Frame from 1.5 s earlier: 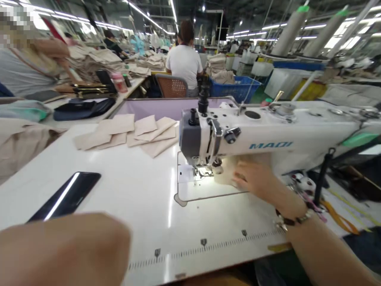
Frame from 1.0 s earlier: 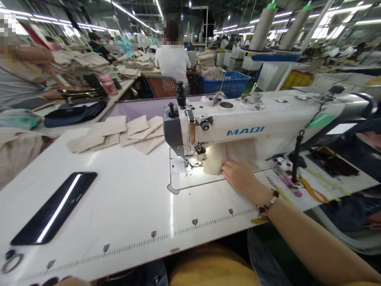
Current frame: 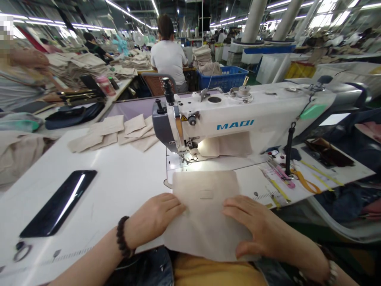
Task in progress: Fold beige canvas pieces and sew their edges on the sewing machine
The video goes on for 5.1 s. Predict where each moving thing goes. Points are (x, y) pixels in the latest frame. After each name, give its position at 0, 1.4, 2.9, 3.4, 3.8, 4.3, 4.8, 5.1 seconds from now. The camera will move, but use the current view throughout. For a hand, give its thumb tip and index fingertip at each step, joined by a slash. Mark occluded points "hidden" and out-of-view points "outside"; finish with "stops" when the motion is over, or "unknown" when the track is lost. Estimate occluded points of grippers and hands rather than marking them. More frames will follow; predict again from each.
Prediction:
beige canvas piece: (207, 213) (176, 192) (176, 191) (174, 191) (173, 191) (173, 191) (174, 192) (177, 191)
left hand: (177, 210)/(189, 211) (144, 198)/(151, 190) (148, 194)/(151, 189) (149, 193)/(151, 190) (149, 194)/(152, 190) (149, 193)/(152, 189) (152, 193)/(152, 189) (152, 193)/(151, 189)
right hand: (235, 260)/(220, 214) (200, 187)/(197, 182) (199, 184)/(196, 184) (200, 184)/(196, 183) (200, 183)/(196, 184) (199, 184)/(197, 185) (200, 186)/(204, 184) (201, 188)/(205, 186)

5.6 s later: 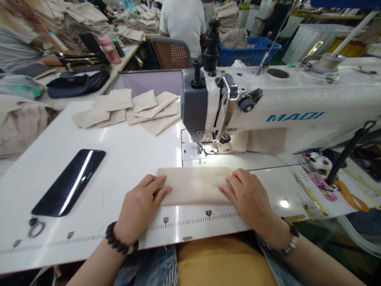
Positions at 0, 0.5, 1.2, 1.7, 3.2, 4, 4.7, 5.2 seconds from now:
beige canvas piece: (195, 185) (194, 185) (192, 187) (193, 187) (195, 184) (190, 152) (191, 150) (191, 149)
left hand: (168, 185)/(166, 179) (167, 185)/(165, 177) (169, 185)/(166, 178) (167, 185)/(171, 172) (191, 204)/(188, 187) (199, 163)/(196, 152) (199, 158)/(197, 149) (199, 158)/(196, 149)
right hand: (223, 183)/(227, 181) (220, 188)/(207, 182) (213, 193)/(210, 176) (204, 196)/(200, 177) (205, 196)/(201, 177) (210, 168)/(204, 165) (211, 164)/(204, 162) (211, 164)/(203, 161)

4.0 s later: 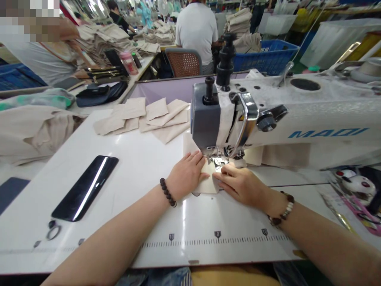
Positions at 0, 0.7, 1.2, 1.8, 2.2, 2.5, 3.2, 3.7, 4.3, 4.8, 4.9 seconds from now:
beige canvas piece: (199, 163) (201, 160) (200, 159) (201, 159) (199, 157) (195, 150) (192, 143) (176, 169) (177, 183) (178, 170) (178, 168)
left hand: (209, 175)/(205, 162) (209, 170)/(206, 159) (208, 169)/(206, 160) (209, 174)/(208, 170) (211, 181)/(210, 180) (208, 172)/(209, 170) (207, 169)/(209, 165) (213, 196)/(207, 185) (213, 196)/(216, 197) (208, 182)/(214, 183) (207, 180)/(213, 180)
right hand: (220, 182)/(214, 177) (222, 177)/(213, 175) (222, 177)/(213, 173) (222, 181)/(215, 181) (221, 183)/(215, 182) (221, 175)/(212, 168) (221, 174)/(214, 169) (222, 177)/(216, 174) (219, 197)/(221, 197) (218, 183)/(217, 183) (217, 181)/(215, 179)

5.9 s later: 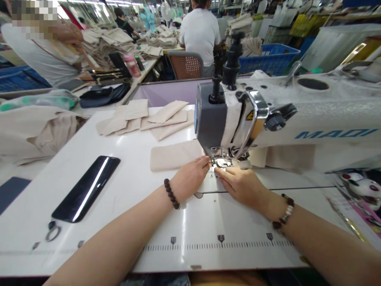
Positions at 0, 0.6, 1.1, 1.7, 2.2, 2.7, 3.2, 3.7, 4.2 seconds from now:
beige canvas piece: (178, 155) (160, 147) (198, 181) (202, 162) (202, 164) (200, 160) stops
left hand: (208, 171)/(211, 167) (159, 144)/(172, 132) (199, 200)/(206, 192) (209, 178)/(211, 173) (207, 199)/(211, 171) (207, 180)/(210, 177) (195, 181)/(212, 171) (196, 177)/(212, 165) (195, 181)/(211, 174)
right hand: (220, 177)/(216, 173) (222, 179)/(217, 174) (222, 179)/(217, 176) (222, 183)/(218, 182) (224, 187)/(219, 184) (223, 189)/(220, 184) (218, 199)/(224, 192) (213, 196)/(217, 180) (214, 196)/(224, 188)

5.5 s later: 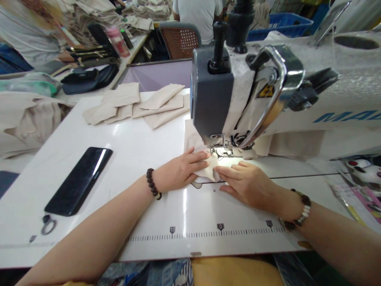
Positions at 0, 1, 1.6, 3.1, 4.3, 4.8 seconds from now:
beige canvas piece: (199, 152) (199, 152) (198, 152) (199, 150) (195, 143) (191, 133)
left hand: (195, 172)/(211, 165) (202, 173)/(210, 170) (208, 180)/(211, 178) (206, 179)/(210, 178) (208, 168)/(212, 166) (204, 159)/(208, 159)
right hand: (220, 185)/(218, 178) (220, 187)/(218, 177) (222, 187)/(217, 177) (222, 190)/(219, 184) (219, 182)/(216, 175) (219, 178)/(215, 170)

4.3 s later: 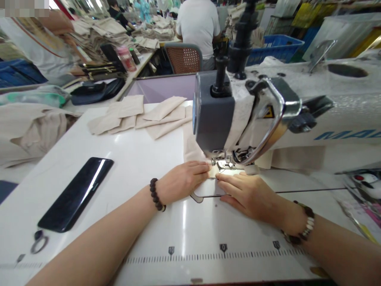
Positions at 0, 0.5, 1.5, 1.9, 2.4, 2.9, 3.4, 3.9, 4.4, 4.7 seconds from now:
beige canvas piece: (197, 155) (193, 144) (178, 178) (179, 184) (180, 180) (179, 167) (176, 159) (175, 153) (183, 127) (183, 127)
left hand: (210, 181)/(214, 179) (205, 171)/(210, 171) (214, 201)/(207, 191) (214, 203)/(212, 198) (212, 198)/(214, 196) (206, 180)/(213, 178) (205, 169)/(211, 167) (190, 169)/(193, 169) (190, 163)/(197, 158) (190, 163)/(197, 158)
right hand: (221, 196)/(218, 188) (221, 192)/(217, 183) (222, 184)/(217, 178) (223, 197)/(220, 193) (223, 202)/(220, 195) (222, 183)/(217, 177) (222, 181)/(217, 177) (225, 182)/(216, 176) (261, 159)/(259, 163) (264, 162)/(266, 160)

